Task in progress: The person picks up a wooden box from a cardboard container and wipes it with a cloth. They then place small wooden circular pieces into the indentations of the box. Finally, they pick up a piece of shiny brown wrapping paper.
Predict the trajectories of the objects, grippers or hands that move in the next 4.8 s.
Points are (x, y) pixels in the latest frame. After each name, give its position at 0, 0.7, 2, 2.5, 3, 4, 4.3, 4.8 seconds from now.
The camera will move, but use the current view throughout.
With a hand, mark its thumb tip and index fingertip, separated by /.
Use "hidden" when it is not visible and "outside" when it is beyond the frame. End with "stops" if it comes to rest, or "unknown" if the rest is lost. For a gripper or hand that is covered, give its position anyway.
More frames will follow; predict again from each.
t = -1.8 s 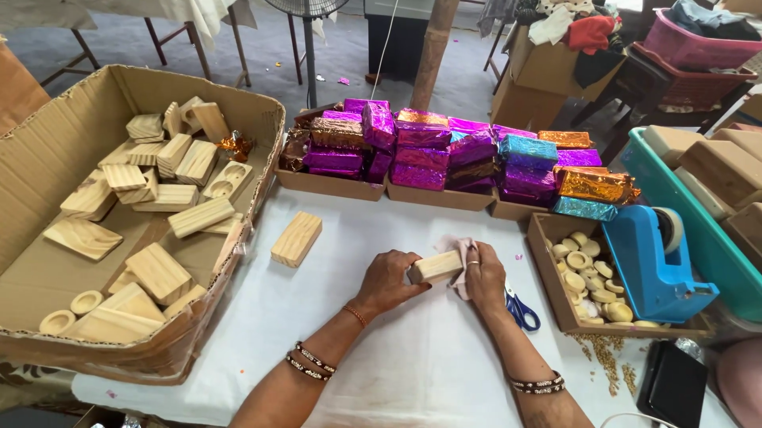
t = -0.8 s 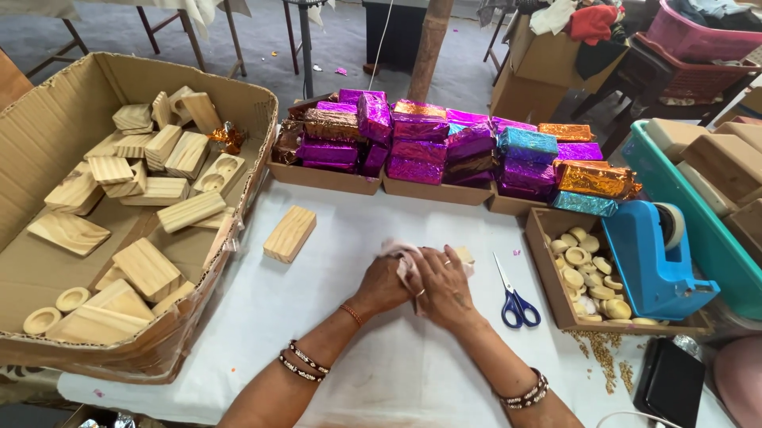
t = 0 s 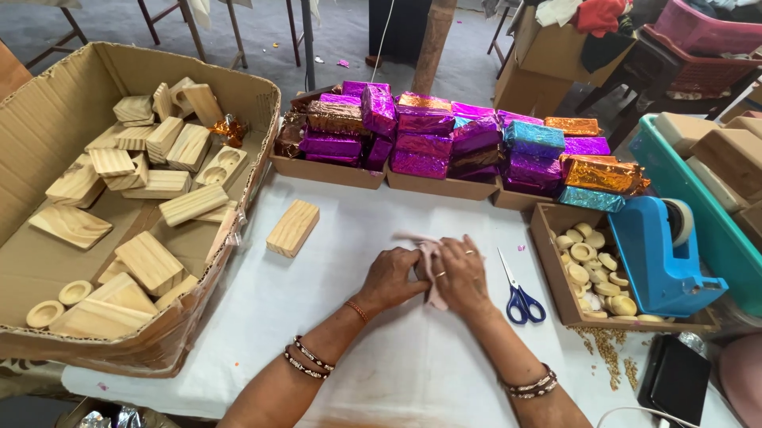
wooden box with swivel lid: (424, 265) (437, 263) (438, 261) (438, 262) (438, 263) (422, 271) (442, 269) (455, 254)
pale pink cloth: (430, 263) (459, 244) (447, 237) (415, 243) (462, 231) (426, 249) (456, 240) (415, 263)
left hand: (432, 285)/(422, 269) (442, 302)/(424, 238) (435, 284)/(420, 220) (421, 277)/(405, 218) (434, 284)/(413, 219) (439, 288)/(415, 221) (437, 285)/(431, 257) (414, 244)/(446, 246)
right hand: (433, 256)/(434, 246) (469, 242)/(468, 237) (466, 239)/(466, 242) (420, 266)/(423, 246) (473, 240)/(468, 239) (435, 255)/(437, 253) (475, 239)/(462, 247) (425, 280)/(425, 262)

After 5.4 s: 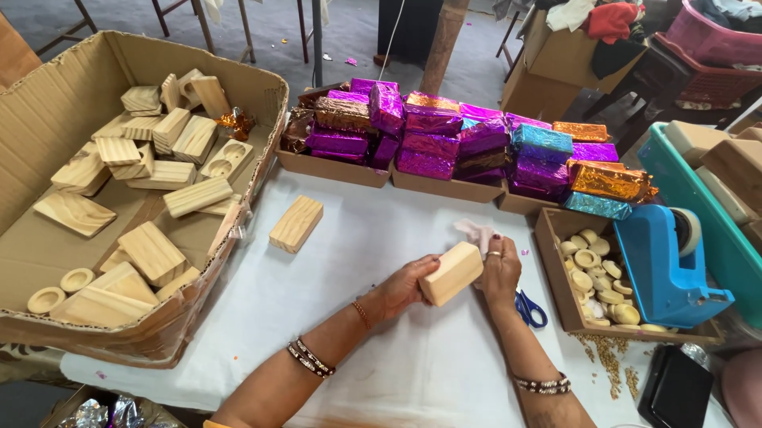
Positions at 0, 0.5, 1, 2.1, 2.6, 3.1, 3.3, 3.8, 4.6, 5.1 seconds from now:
wooden box with swivel lid: (451, 273) (431, 280) (441, 276) (421, 260) (439, 258) (433, 244) (430, 247) (395, 229) (442, 255) (438, 253)
pale pink cloth: (477, 237) (430, 243) (460, 239) (431, 239) (465, 240) (456, 248) (470, 250) (457, 257) (456, 252) (475, 257)
left hand: (436, 260)/(451, 261) (433, 254)/(449, 262) (437, 260)/(452, 256) (414, 241)/(435, 243) (428, 251)/(439, 240) (423, 245)/(428, 228) (418, 241)/(428, 232) (378, 221)/(391, 218) (441, 262)/(439, 242) (432, 251)/(436, 235)
right hand: (496, 235)/(485, 239) (440, 261)/(439, 246) (460, 256)/(461, 260) (432, 274)/(439, 237) (468, 244)/(465, 241) (438, 263)/(461, 236) (454, 256)/(474, 238) (452, 290)/(455, 237) (457, 264)/(460, 248) (485, 256)/(482, 230)

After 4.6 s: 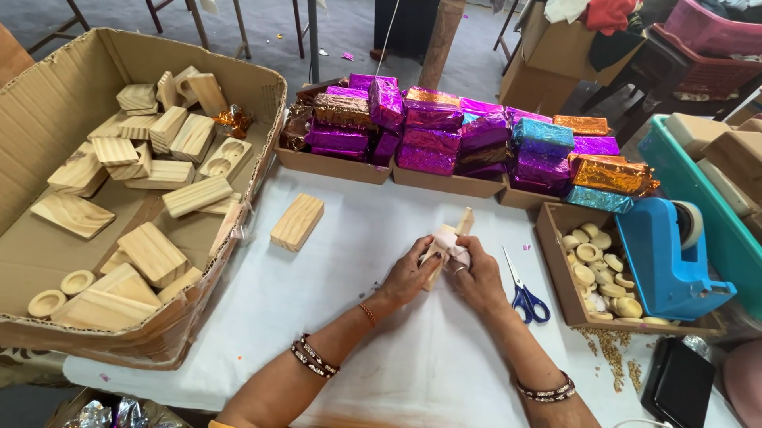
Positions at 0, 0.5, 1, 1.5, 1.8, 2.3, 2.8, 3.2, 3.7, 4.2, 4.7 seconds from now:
wooden box with swivel lid: (439, 251) (435, 249) (431, 240) (427, 248) (438, 249) (433, 251) (435, 242) (431, 250) (444, 248) (432, 237) (430, 244)
pale pink cloth: (452, 247) (472, 252) (435, 268) (456, 243) (447, 256) (461, 260) (440, 275) (458, 252) (461, 263) (437, 256) (453, 266)
left hand: (438, 257)/(436, 238) (429, 247)/(433, 231) (426, 246)/(428, 224) (419, 242)/(426, 229) (432, 251)/(436, 234) (423, 245)/(430, 232) (430, 248)/(432, 225) (423, 243)/(434, 233) (440, 258)/(442, 237) (425, 243)/(432, 227) (419, 241)/(427, 230)
right hand: (454, 259)/(457, 243) (482, 251)/(478, 225) (430, 277)/(427, 265) (457, 257)/(460, 245) (452, 265)/(451, 249) (464, 262)/(456, 239) (438, 277)/(432, 262) (455, 263)/(462, 247) (456, 260)/(455, 246) (442, 283)/(434, 265) (453, 266)/(449, 245)

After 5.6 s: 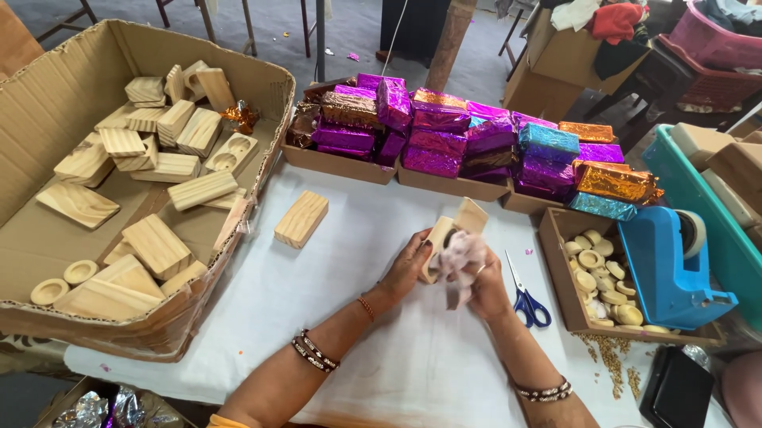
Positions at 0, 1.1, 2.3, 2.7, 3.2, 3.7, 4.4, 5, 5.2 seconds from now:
wooden box with swivel lid: (437, 247) (442, 246) (442, 233) (445, 245) (454, 244) (442, 235) (439, 239) (433, 237) (428, 229)
pale pink cloth: (461, 262) (456, 249) (449, 272) (459, 250) (469, 269) (440, 265) (521, 239) (501, 242) (484, 248)
left hand: (429, 243)/(437, 231) (435, 246)/(443, 233) (428, 240)/(436, 224) (436, 245)/(447, 232) (447, 253)/(450, 230) (435, 241)/(442, 225) (418, 230)/(437, 223) (413, 227)/(430, 220) (407, 222)/(423, 212)
right hand: (460, 260)/(454, 240) (457, 259)/(459, 248) (447, 269)/(439, 255) (467, 264)/(465, 247) (468, 256)/(465, 238) (445, 280)/(441, 261) (516, 234)/(525, 229) (495, 248)/(502, 227) (478, 255)/(481, 240)

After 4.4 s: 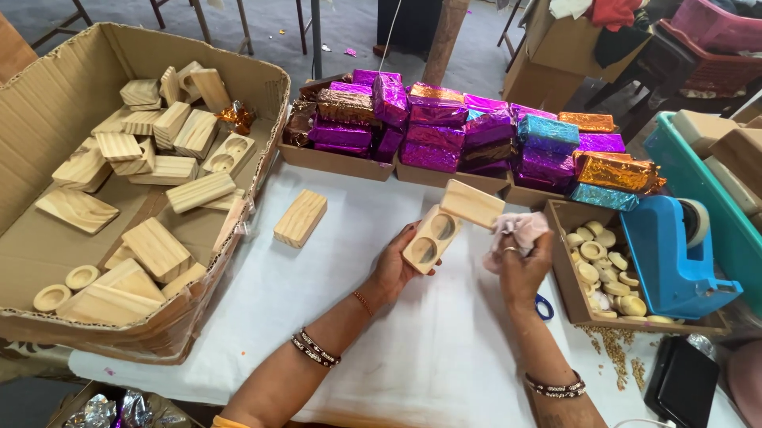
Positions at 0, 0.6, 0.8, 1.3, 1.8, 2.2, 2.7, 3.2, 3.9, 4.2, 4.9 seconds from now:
wooden box with swivel lid: (432, 238) (426, 236) (422, 228) (428, 230) (431, 241) (437, 248) (445, 256) (446, 255) (423, 251) (439, 245) (438, 243)
pale pink cloth: (514, 235) (495, 239) (478, 245) (437, 268) (486, 231) (417, 245) (473, 231) (460, 231) (440, 255) (454, 261) (493, 244)
left hand: (411, 229)/(431, 222) (406, 226)/(423, 218) (399, 221)/(416, 210) (412, 227)/(421, 212) (431, 262)/(425, 231) (433, 274)/(430, 252) (438, 280)/(427, 255) (442, 279)/(429, 254) (426, 242)/(415, 234) (425, 244)/(430, 219) (435, 261)/(414, 236)
right hand: (509, 230)/(518, 225) (489, 245)/(495, 223) (473, 252)/(475, 237) (435, 278)/(437, 258) (478, 238)/(485, 238) (427, 262)/(425, 247) (481, 244)/(482, 228) (471, 239)/(468, 233) (442, 280)/(442, 240) (442, 271)/(452, 235) (500, 233)/(507, 236)

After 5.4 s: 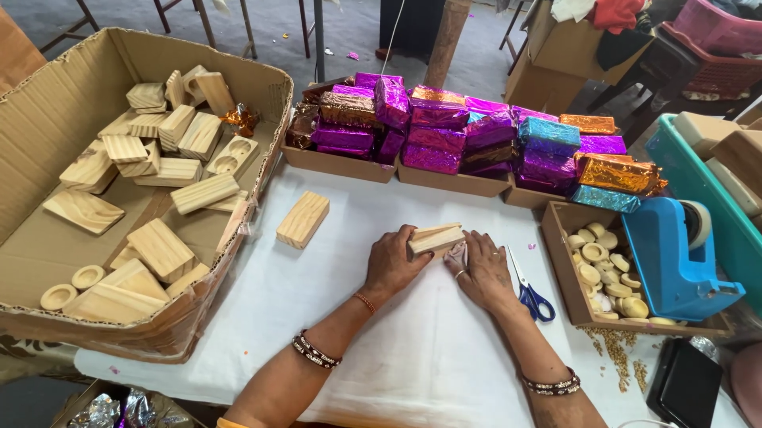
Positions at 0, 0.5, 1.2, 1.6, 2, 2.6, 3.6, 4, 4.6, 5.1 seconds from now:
wooden box with swivel lid: (436, 239) (436, 243) (436, 242) (434, 243) (426, 265) hidden (442, 254) (425, 251) (456, 252) (444, 262)
pale pink cloth: (456, 253) (464, 258) (464, 252) (475, 246) (426, 251) (438, 253) (459, 238) (432, 248) (493, 233) (455, 241)
left hand: (430, 257)/(416, 233) (432, 250)/(418, 232) (431, 258)/(418, 234) (430, 259)/(417, 238) (440, 275)/(427, 268) (433, 264)/(428, 255) (442, 274)/(431, 252) (440, 255)/(426, 234) (443, 267)/(436, 221) (431, 263)/(443, 250)
right hand: (447, 263)/(468, 233) (466, 262)/(468, 252) (444, 259)/(474, 238) (481, 259)/(484, 244) (434, 263)/(431, 242) (440, 259)/(443, 246) (466, 238)/(465, 236) (432, 259)/(437, 240) (499, 233)/(499, 228) (469, 244)/(467, 245)

